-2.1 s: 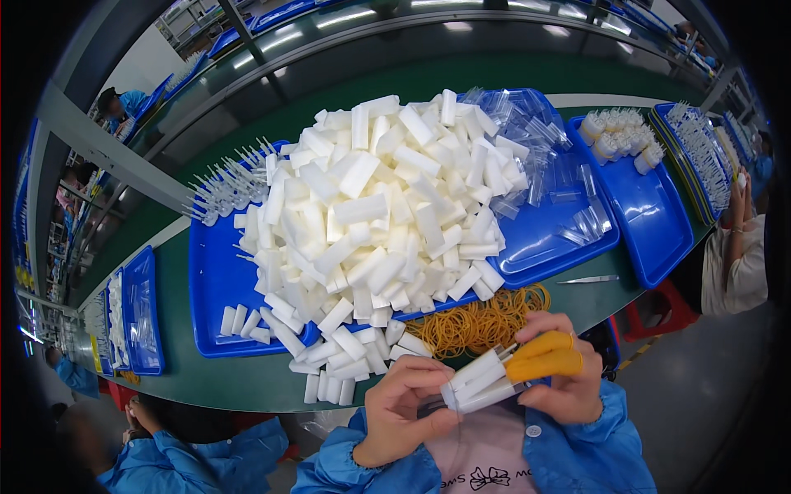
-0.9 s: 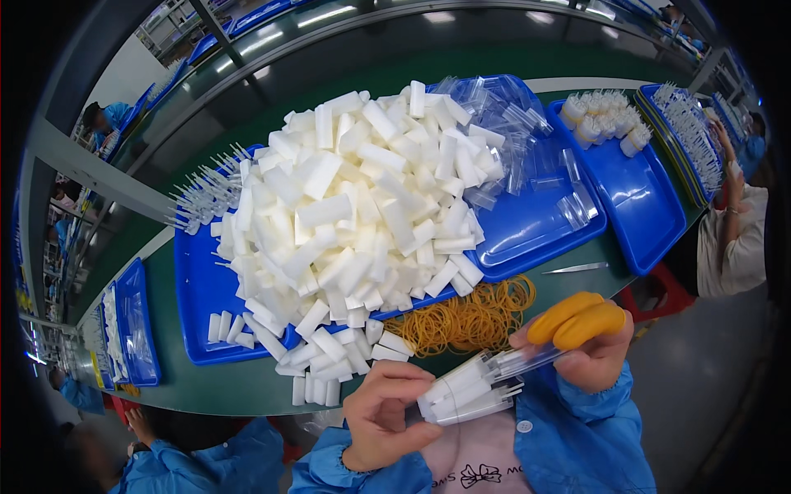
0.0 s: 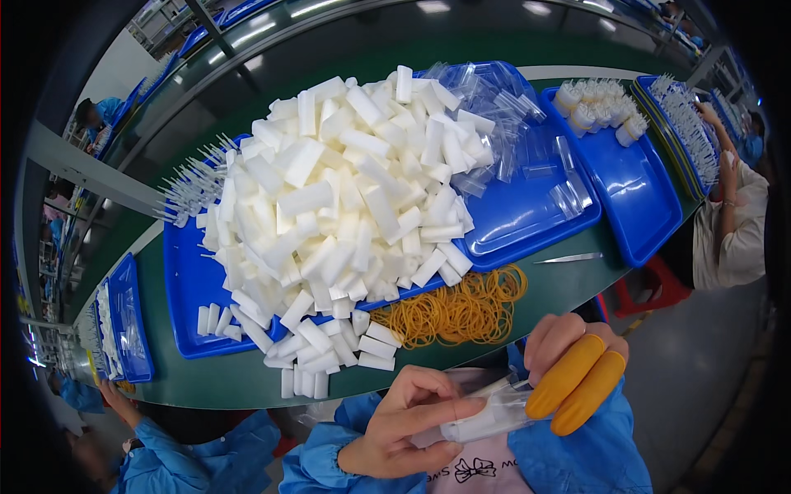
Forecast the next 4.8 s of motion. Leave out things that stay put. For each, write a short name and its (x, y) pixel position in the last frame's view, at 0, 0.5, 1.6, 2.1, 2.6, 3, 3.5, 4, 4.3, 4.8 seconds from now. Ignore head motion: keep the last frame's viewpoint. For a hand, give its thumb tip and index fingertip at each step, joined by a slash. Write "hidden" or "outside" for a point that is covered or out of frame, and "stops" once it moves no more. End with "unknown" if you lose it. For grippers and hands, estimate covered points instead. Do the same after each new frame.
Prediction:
white foam cartridge assembly: (482, 414) (470, 389) (461, 376) (449, 389) (333, 389) (344, 394) (447, 385) (394, 378) (398, 387) (445, 378)
clear plastic divider: (507, 396) (497, 365) hidden hidden hidden hidden hidden hidden hidden hidden
yellow rubber band: hidden hidden hidden hidden hidden (419, 323) (436, 371) (433, 396) (463, 393) (429, 379)
left hand: (459, 446)/(479, 402) (456, 424)/(448, 357) (447, 381)/(481, 353) (433, 386)/(478, 368) (338, 421)/(362, 359) (393, 403)/(347, 341) (470, 390)/(449, 353) (428, 406)/(417, 362) (440, 418)/(436, 344) (461, 390)/(432, 310)
right hand: (567, 411)/(556, 418) (526, 390)/(509, 361) (457, 416)/(451, 333) (448, 431)/(432, 350) (442, 364)/(440, 335) (433, 325)/(434, 313) (458, 386)/(456, 367) (478, 400)/(479, 384) (535, 389)/(520, 382) (461, 398)/(460, 360)

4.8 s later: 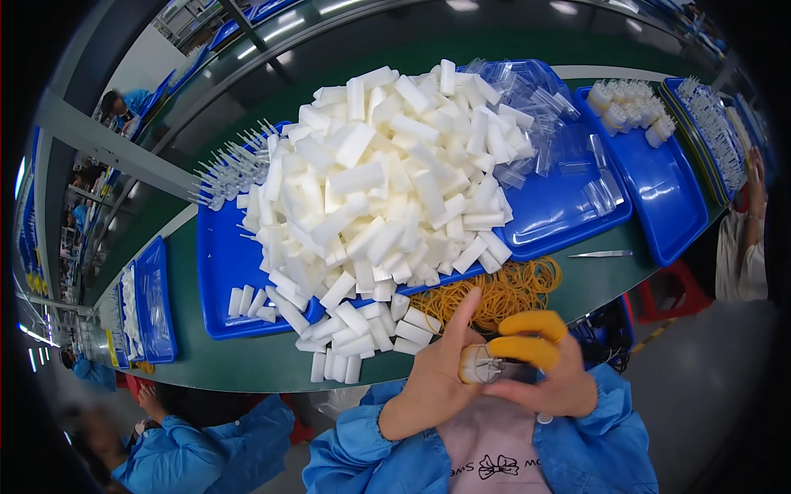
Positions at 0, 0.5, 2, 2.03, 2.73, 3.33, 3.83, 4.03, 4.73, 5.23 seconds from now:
white foam cartridge assembly: (480, 364) (463, 346) (476, 363) (478, 362) (473, 360) (469, 363) (473, 373) (465, 372) (467, 375) (458, 365)
yellow rubber band: (463, 366) (462, 364) (466, 371) (467, 370) (462, 369) (457, 373) (473, 387) (464, 385) (467, 387) (457, 369)
metal tweezers: (601, 253) (597, 261) (575, 312) (575, 312) (574, 298) (558, 317) (524, 299) (521, 320) (523, 305) (625, 241)
left hand: (492, 379)/(469, 296) (479, 368)/(476, 311) (500, 388)/(492, 332) (501, 387)/(493, 331) (496, 386)/(488, 331) (480, 393)/(493, 345) (463, 380)/(482, 335) (455, 378)/(476, 342) (454, 376)/(481, 349) (434, 334)/(487, 333)
right hand: (494, 386)/(496, 346) (608, 269)/(612, 260) (540, 330)/(524, 334) (539, 330)/(523, 333) (556, 305)/(536, 313) (535, 325)/(517, 322) (512, 320)/(496, 327) (502, 337)/(492, 339) (515, 327)/(505, 330) (628, 246)/(634, 236)

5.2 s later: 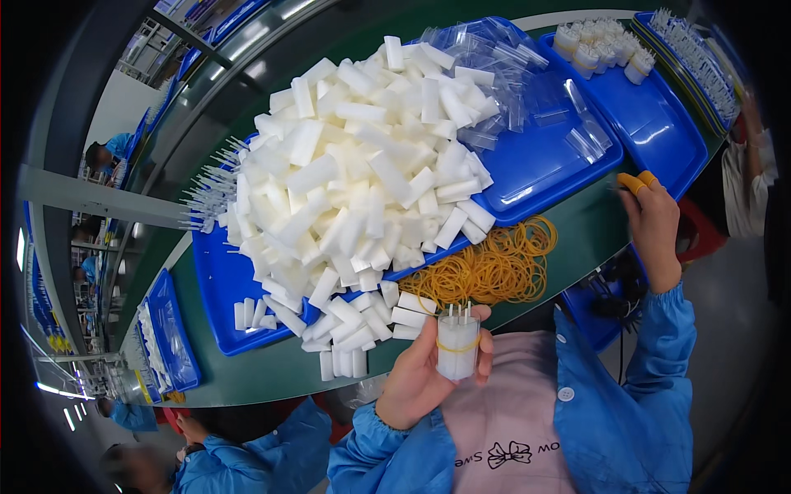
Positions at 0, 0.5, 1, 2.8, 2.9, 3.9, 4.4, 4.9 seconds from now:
white foam cartridge assembly: (457, 346) (483, 332) (495, 339) (491, 336) (490, 335) (497, 336) (571, 343) (586, 322)
yellow rubber band: (457, 350) (482, 336) (492, 336) (492, 328) (491, 327) (540, 341) (571, 348) hidden
metal tweezers: (622, 188) (601, 183) stops
left hand: (427, 317)/(484, 308) (465, 322)/(493, 292) (470, 337)/(496, 302) (486, 331)/(506, 301) (486, 329)/(505, 299) (471, 345)/(513, 299) (458, 419)/(478, 338) outside
right hand: (624, 192)/(629, 180) (488, 367)/(480, 301) (496, 379)/(488, 298) (487, 373)/(481, 306) (487, 372)/(480, 305) (517, 381)/(508, 279) (599, 379)/(565, 313) (612, 365)/(583, 285)

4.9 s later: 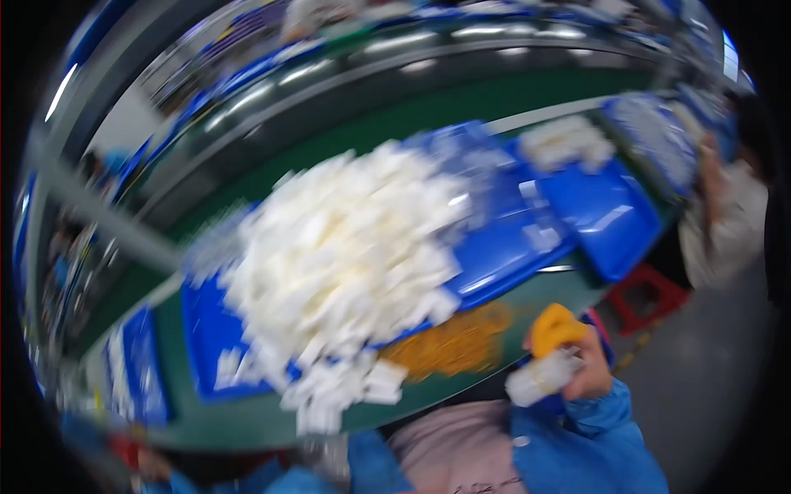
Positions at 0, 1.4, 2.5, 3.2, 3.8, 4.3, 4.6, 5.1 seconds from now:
white foam cartridge assembly: (541, 377) (555, 163) stops
white pronged plastic holder: hidden (237, 270) (305, 421) (456, 411) (405, 417) (370, 477) (378, 459) (456, 453)
white foam piece: hidden hidden (518, 332) (495, 369) (404, 414) (364, 475) (377, 456) (464, 452)
white foam piece: hidden hidden hidden hidden hidden hidden (456, 395) (488, 399)
left hand: outside (246, 301)/(236, 273) (296, 431)/(282, 417) (436, 439)/(441, 419) (408, 436)/(382, 432) (369, 482)/(335, 487) (369, 473)/(354, 476) (437, 473)/(446, 464)
right hand: (564, 406)/(538, 348) (497, 223)/(490, 207) (527, 336)/(512, 319) (502, 355)/(494, 355) (504, 420)/(495, 405) (437, 352)/(434, 344) (455, 405)/(455, 399) (495, 385)/(480, 388)

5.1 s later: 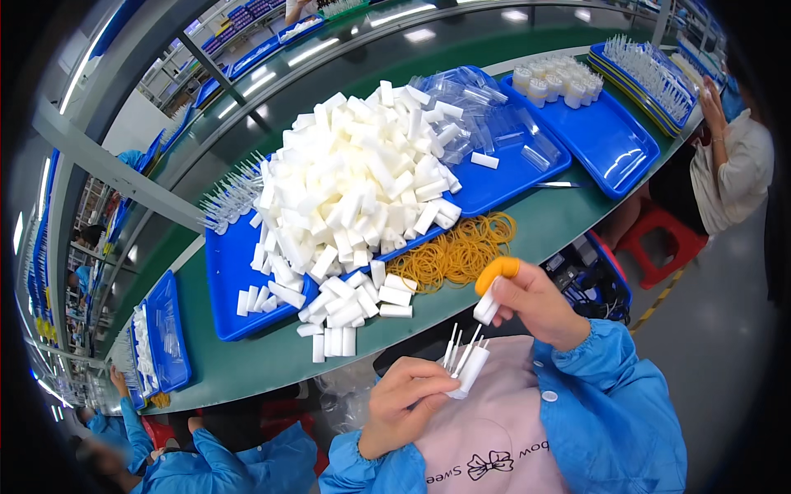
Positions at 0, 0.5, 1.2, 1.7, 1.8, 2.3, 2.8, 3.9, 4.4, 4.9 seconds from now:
white pronged plastic holder: (463, 368) (447, 329) (443, 307) (435, 301) (436, 298) (446, 289) (447, 287) (466, 292) (460, 295) (427, 291)
white foam piece: (472, 367) (463, 328) hidden hidden hidden hidden hidden hidden hidden hidden
white foam piece: (489, 301) (467, 289) (448, 303) hidden hidden hidden hidden hidden hidden hidden
white foam piece: (484, 161) (484, 161) (484, 161) (484, 161) (487, 162) (463, 164) hidden hidden hidden hidden
white foam piece: hidden hidden hidden hidden hidden hidden (487, 181) (493, 247) (468, 295) (433, 288)
left hand: (447, 395)/(453, 380) (428, 367)/(456, 347) (431, 329)/(427, 301) (424, 326)/(413, 305) (426, 327)/(415, 306) (433, 316)/(428, 301) (438, 319)/(430, 313) (452, 332)/(463, 317) (444, 323)/(444, 298) (418, 318)/(414, 301)
right hand: (495, 282)/(480, 290) (469, 269)/(456, 270) (451, 296)/(445, 287) (497, 169)/(499, 155) (498, 170)/(502, 157) (495, 170)/(490, 155) (492, 183)/(490, 172) (498, 226)/(485, 234) (482, 287)/(470, 270) (462, 224)/(454, 208)

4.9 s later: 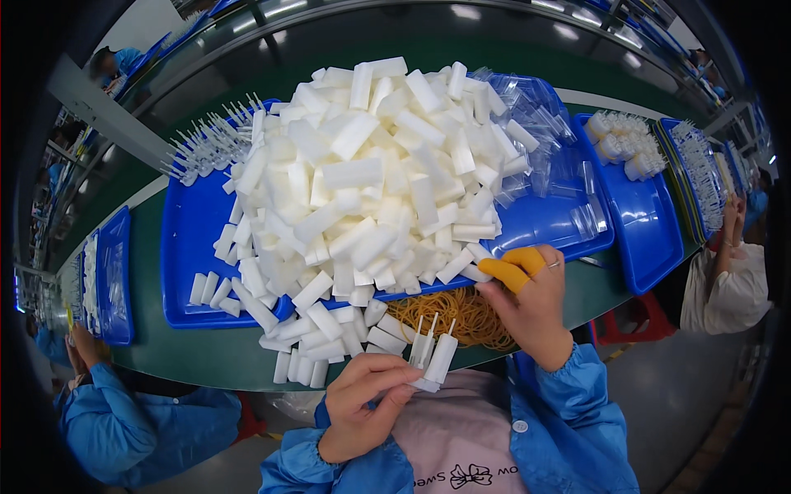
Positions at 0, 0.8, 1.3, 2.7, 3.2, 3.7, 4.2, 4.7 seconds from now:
white pronged plastic holder: (431, 359) (466, 394) (468, 394) (457, 368) (465, 371) (466, 377) (463, 392) (454, 370)
white foam piece: (477, 273) (509, 333) (508, 334) (467, 373) hidden hidden hidden hidden
white foam piece: (480, 254) (480, 254) (480, 254) (498, 284) (502, 325) (477, 388) (468, 395) hidden
white foam piece: (455, 266) (455, 266) (455, 266) (453, 281) (471, 286) stops
left hand: (413, 385)/(416, 371) (429, 415)/(444, 407) (438, 422)/(447, 417) (429, 393)/(441, 385) (434, 407)/(458, 399) (444, 415)/(465, 404) (452, 416)/(465, 359) (450, 411)/(421, 324)
right hand: (488, 282)/(489, 264) (526, 326)/(518, 308) (524, 327)/(519, 314) (513, 285)/(512, 265) (519, 308)/(507, 300) (486, 378)/(484, 363) (481, 379)/(479, 357) (465, 411)/(478, 333)

